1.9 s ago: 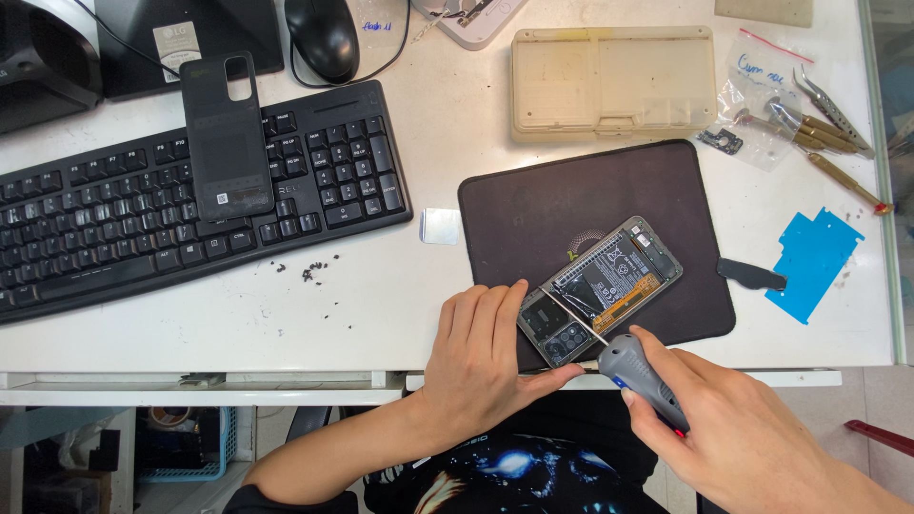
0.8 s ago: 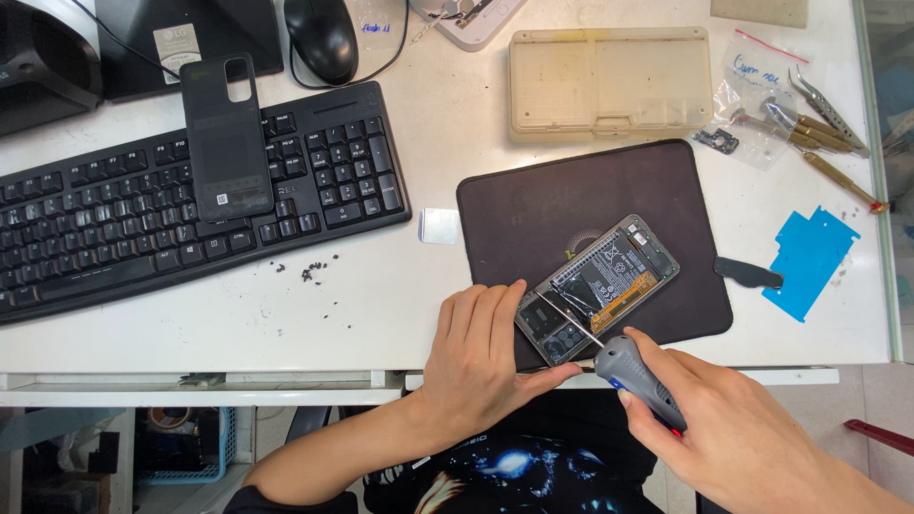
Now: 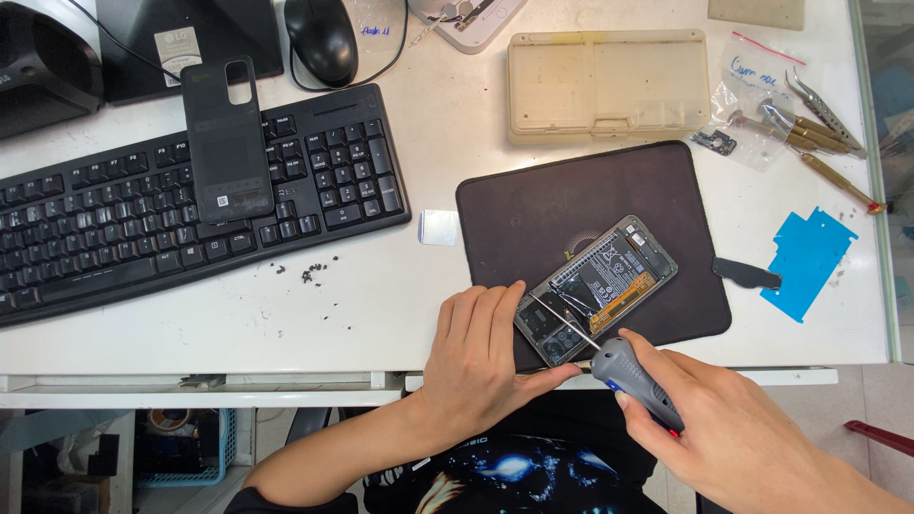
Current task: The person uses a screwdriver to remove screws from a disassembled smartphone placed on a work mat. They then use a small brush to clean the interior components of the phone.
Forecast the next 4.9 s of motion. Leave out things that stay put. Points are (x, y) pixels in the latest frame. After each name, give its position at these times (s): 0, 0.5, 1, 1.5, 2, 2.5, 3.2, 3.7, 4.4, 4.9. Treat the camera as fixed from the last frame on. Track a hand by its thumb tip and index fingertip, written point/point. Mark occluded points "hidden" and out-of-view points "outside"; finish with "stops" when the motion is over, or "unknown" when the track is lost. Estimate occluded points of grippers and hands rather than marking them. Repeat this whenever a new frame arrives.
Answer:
gray electric screwdriver: (633, 378) (630, 377) (647, 378) (620, 406) (655, 374) (666, 354) (628, 365) (626, 372) (623, 373) (619, 374)
left hand: (571, 378)/(512, 288) (571, 380)/(514, 289) (566, 390)/(513, 280) (543, 343)/(557, 345) (310, 286)/(311, 259) (350, 305)/(341, 262) (558, 367)/(505, 299) stops
right hand: (624, 407)/(626, 344) (617, 405)/(618, 342) (638, 409)/(636, 342) (627, 439)/(604, 373) (660, 403)/(643, 347) (662, 379)/(656, 323) (635, 401)/(639, 332) (632, 408)/(634, 338) (618, 406)/(622, 336) (613, 407)/(618, 341)

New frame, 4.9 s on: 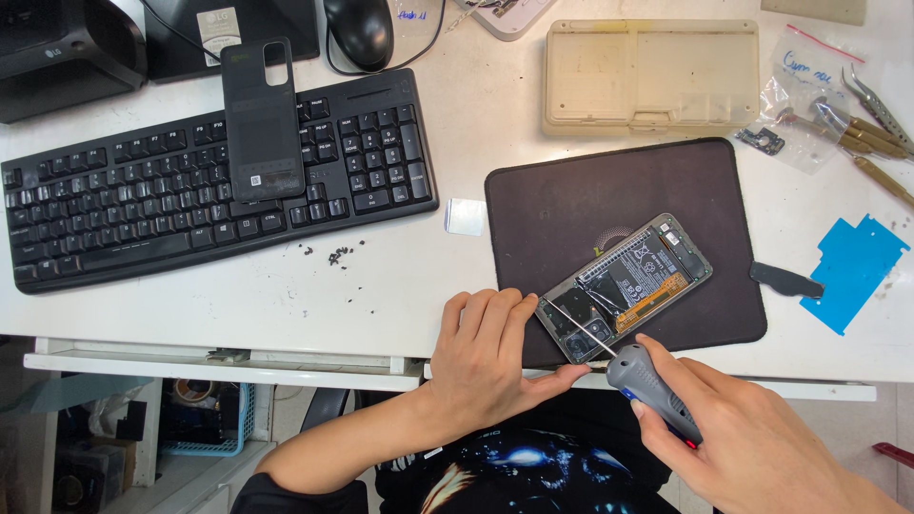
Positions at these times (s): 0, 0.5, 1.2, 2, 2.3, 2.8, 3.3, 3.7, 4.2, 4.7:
gray electric screwdriver: (646, 383) (645, 382) (642, 384) (641, 386) (646, 383) (644, 384) (640, 396) (651, 388) (651, 384) (629, 403)
left hand: (581, 373)/(525, 298) (581, 373)/(526, 298) (575, 378)/(531, 293) (575, 378)/(529, 295) (576, 379)/(529, 297) (577, 377)/(530, 297) (576, 378)/(530, 296) (576, 377)/(531, 297) (575, 376)/(530, 296) (560, 356)/(567, 321)
right hand: (637, 417)/(646, 348) (640, 419)/(647, 352) (635, 416)/(635, 346) (627, 414)/(626, 340) (630, 415)/(628, 342) (628, 416)/(624, 341) (635, 430)/(621, 351) (651, 420)/(636, 345) (642, 417)/(634, 347) (638, 426)/(605, 358)

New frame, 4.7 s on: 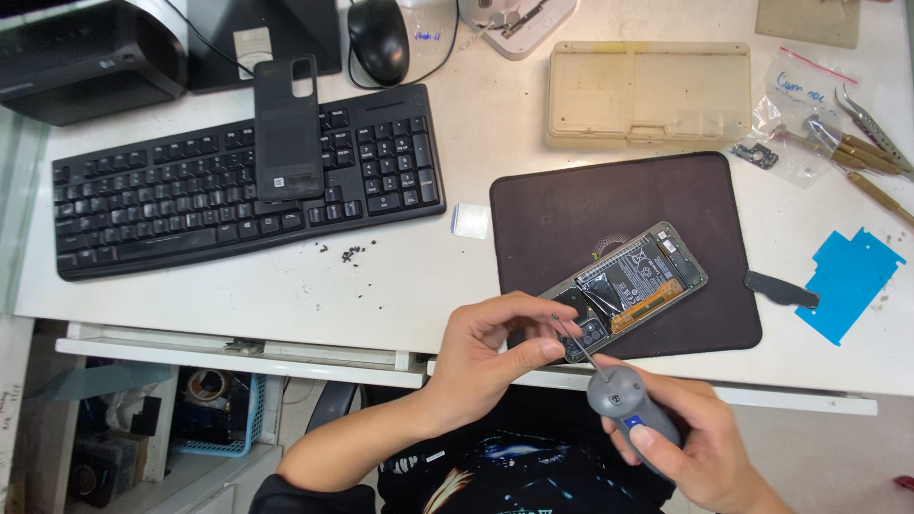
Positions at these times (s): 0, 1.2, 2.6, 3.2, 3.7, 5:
gray electric screwdriver: (627, 405) (644, 404) (708, 321) (694, 317) (668, 307) (670, 335)
smartphone with exposed interior: (624, 293) (624, 293) (631, 305) (624, 306) (626, 309) (629, 311)
left hand: (559, 350)/(567, 319) (346, 263)/(341, 238) (564, 303)/(557, 282) (372, 238)/(356, 222) (559, 361)/(544, 252) (561, 360)/(541, 251)
right hand: (635, 427)/(605, 363) (650, 421)/(627, 369) (703, 350)/(695, 276) (699, 346)/(675, 274) (692, 337)/(647, 270) (696, 368)/(651, 299)

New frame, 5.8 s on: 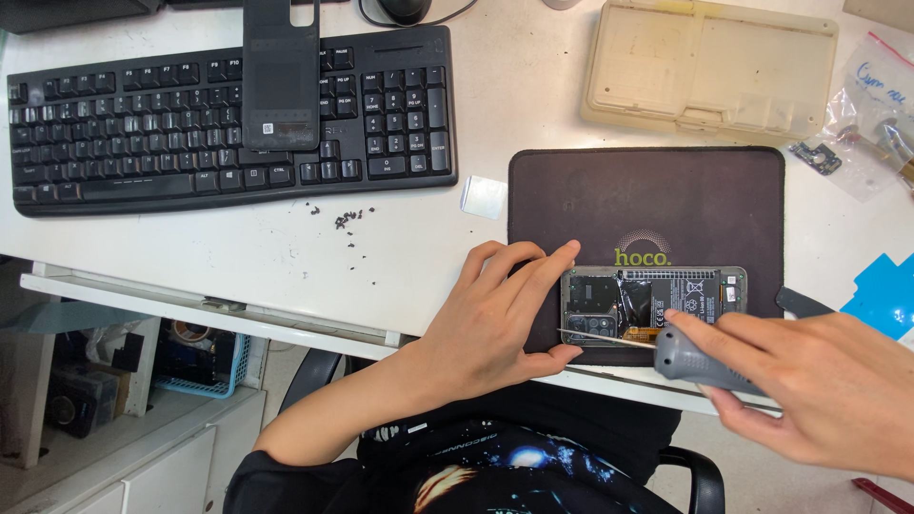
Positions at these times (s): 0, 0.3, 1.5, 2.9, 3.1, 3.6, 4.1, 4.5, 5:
gray electric screwdriver: (694, 357) (722, 380) (718, 450) (696, 445) (694, 445) (692, 445) (690, 447) stops
smartphone with exposed interior: (653, 307) (654, 303) (674, 267) stops
left hand: (570, 358)/(570, 249) (571, 345)/(576, 252) (607, 347)/(611, 292) stops
right hand: (721, 396)/(678, 311) (738, 417)/(703, 329) (710, 482)/(740, 409) (688, 476)/(708, 400) (681, 475)/(707, 402) (678, 474)/(705, 400) (679, 476)/(700, 400) (673, 472)/(696, 400) (672, 474)/(695, 398)

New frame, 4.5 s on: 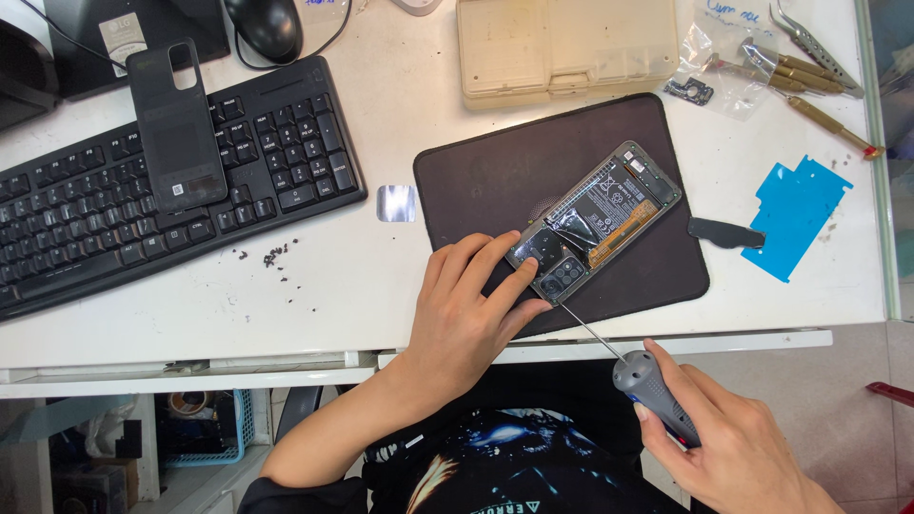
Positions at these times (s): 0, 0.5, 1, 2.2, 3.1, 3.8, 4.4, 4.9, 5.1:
gray electric screwdriver: (648, 388) (644, 387) (644, 387) (651, 384) (653, 384) (673, 393) (702, 381) stops
smartphone with exposed interior: (594, 223) (594, 224) (595, 226) (593, 226) (594, 226) (597, 220) (570, 207) stops
left hand: (543, 312)/(530, 262) (541, 311)/(530, 266) (538, 309)/(529, 266) (538, 309)/(531, 266) (538, 309)/(531, 266) (560, 312)/(539, 280) (596, 299)/(587, 260) stops
right hand: (641, 418)/(648, 345) (639, 419)/(644, 342) (642, 419)/(643, 338) (650, 425)/(654, 340) (652, 420)/(656, 339) (669, 423)/(683, 350) (702, 412)/(716, 336) (699, 411)/(711, 337) (691, 409)/(708, 338)

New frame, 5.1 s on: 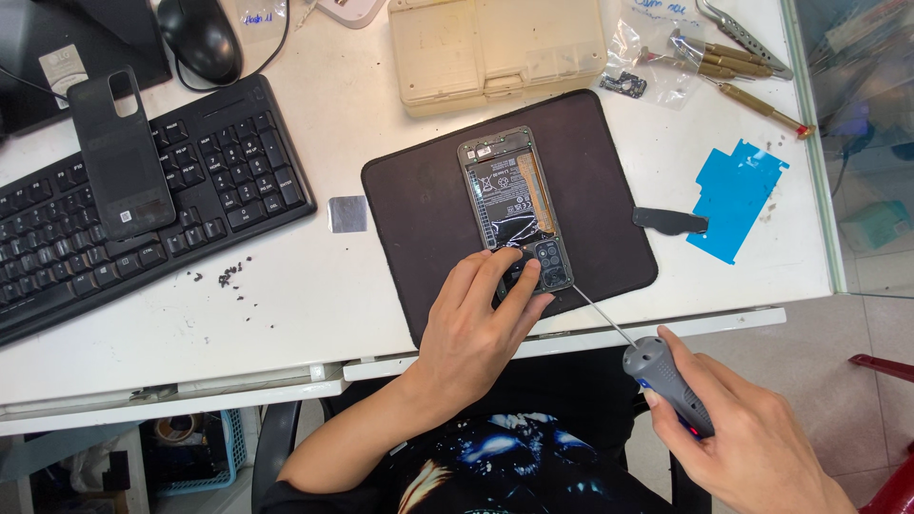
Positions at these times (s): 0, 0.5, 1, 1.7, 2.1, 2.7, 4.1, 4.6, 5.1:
gray electric screwdriver: (660, 377) (660, 375) (656, 379) (650, 379) (654, 383) (674, 399) (618, 371) (690, 319) (757, 303)
left hand: (547, 302)/(531, 265) (546, 303)/(530, 265) (548, 304)/(531, 266) (548, 304)/(531, 266) (552, 318)/(535, 271) (553, 339)/(559, 310) (188, 307)/(185, 299) (198, 307)/(192, 308) (250, 299)/(213, 272)
right hand: (656, 405)/(667, 332) (653, 400)/(668, 332) (649, 405)/(662, 336) (641, 404)/(652, 336) (653, 411)/(657, 342) (669, 414)/(672, 360) (614, 386)/(609, 329) (680, 328)/(688, 274) (732, 317)/(761, 269)

